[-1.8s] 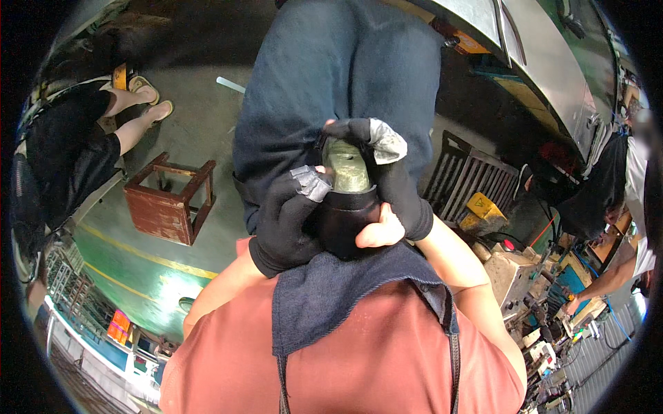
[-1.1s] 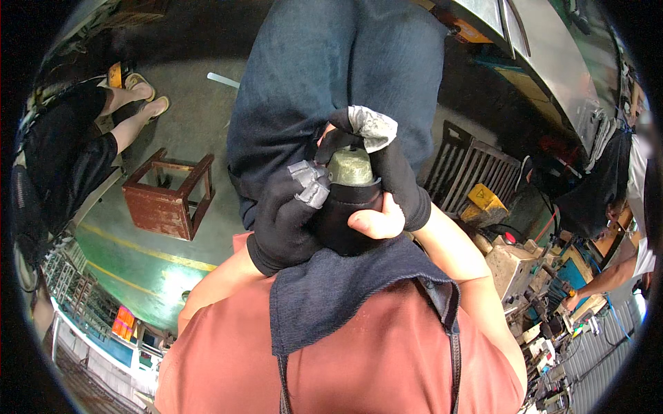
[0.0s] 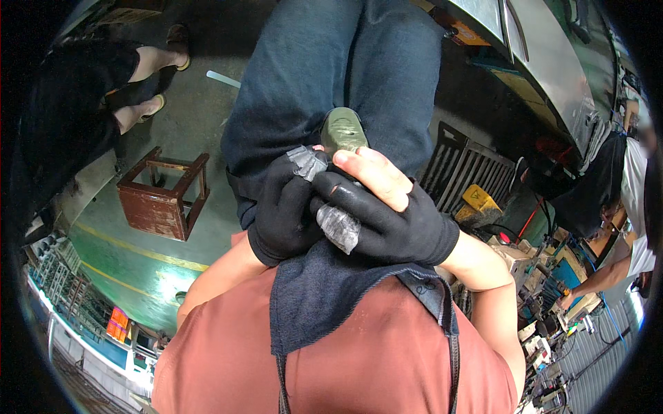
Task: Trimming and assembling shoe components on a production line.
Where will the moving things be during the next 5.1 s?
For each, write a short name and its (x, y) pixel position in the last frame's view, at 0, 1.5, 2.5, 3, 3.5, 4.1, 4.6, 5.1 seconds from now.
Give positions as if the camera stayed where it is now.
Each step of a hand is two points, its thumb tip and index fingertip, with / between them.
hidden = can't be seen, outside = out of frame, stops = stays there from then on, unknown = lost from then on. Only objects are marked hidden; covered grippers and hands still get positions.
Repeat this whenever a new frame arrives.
black leather shoe on a green last with white insole: (343, 145) (356, 92) (345, 94) (349, 95) (358, 92) stops
metal lasting pliers: hidden (484, 57) (370, 89) (353, 71) (359, 144) (372, 137) (315, 190) (331, 197)
left hand: (335, 198)/(326, 167) (355, 124)/(331, 74) (346, 92)/(341, 67) (351, 94)/(339, 55) (317, 111)/(336, 113) (337, 137)/(346, 129) (345, 146)/(334, 112) (346, 157)/(335, 119)
right hand: (338, 218)/(321, 190) (476, 76)/(474, 93) (388, 107)/(400, 113) (403, 116)/(410, 112) (381, 164)/(389, 170) (378, 155)/(387, 158) (361, 215)/(370, 192) (359, 222)/(376, 203)

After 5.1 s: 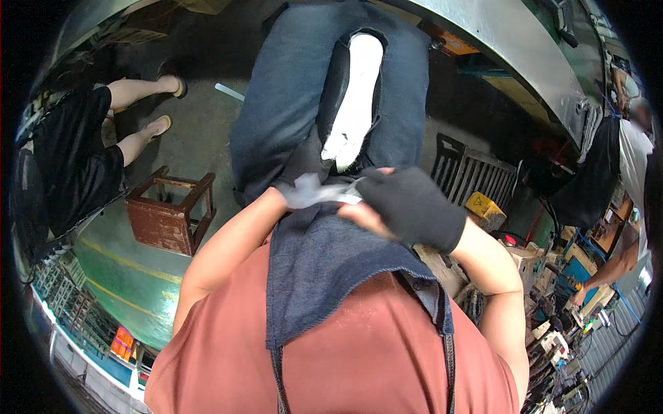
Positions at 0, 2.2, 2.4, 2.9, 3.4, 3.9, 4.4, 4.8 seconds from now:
black leather shoe on a green last with white insole: (353, 98) (360, 86) (353, 82) (357, 91) (361, 88) (358, 87) (345, 89) outside
metal lasting pliers: (329, 193) (377, 120) (378, 116) (390, 114) (412, 119) (348, 155) (405, 145) (392, 91)
left hand: (344, 161)/(333, 128) (356, 124)/(320, 80) (352, 98)/(321, 63) (328, 72)/(341, 89) (368, 94)/(346, 59) (362, 130)/(353, 71) (382, 96)/(347, 24) outside
right hand: (356, 214)/(373, 198) (391, 132)/(407, 121) (398, 128)/(415, 131) (401, 134)/(410, 148) (415, 141)/(431, 139) (363, 158)/(382, 144) (403, 151)/(378, 170) (394, 98)/(379, 126)

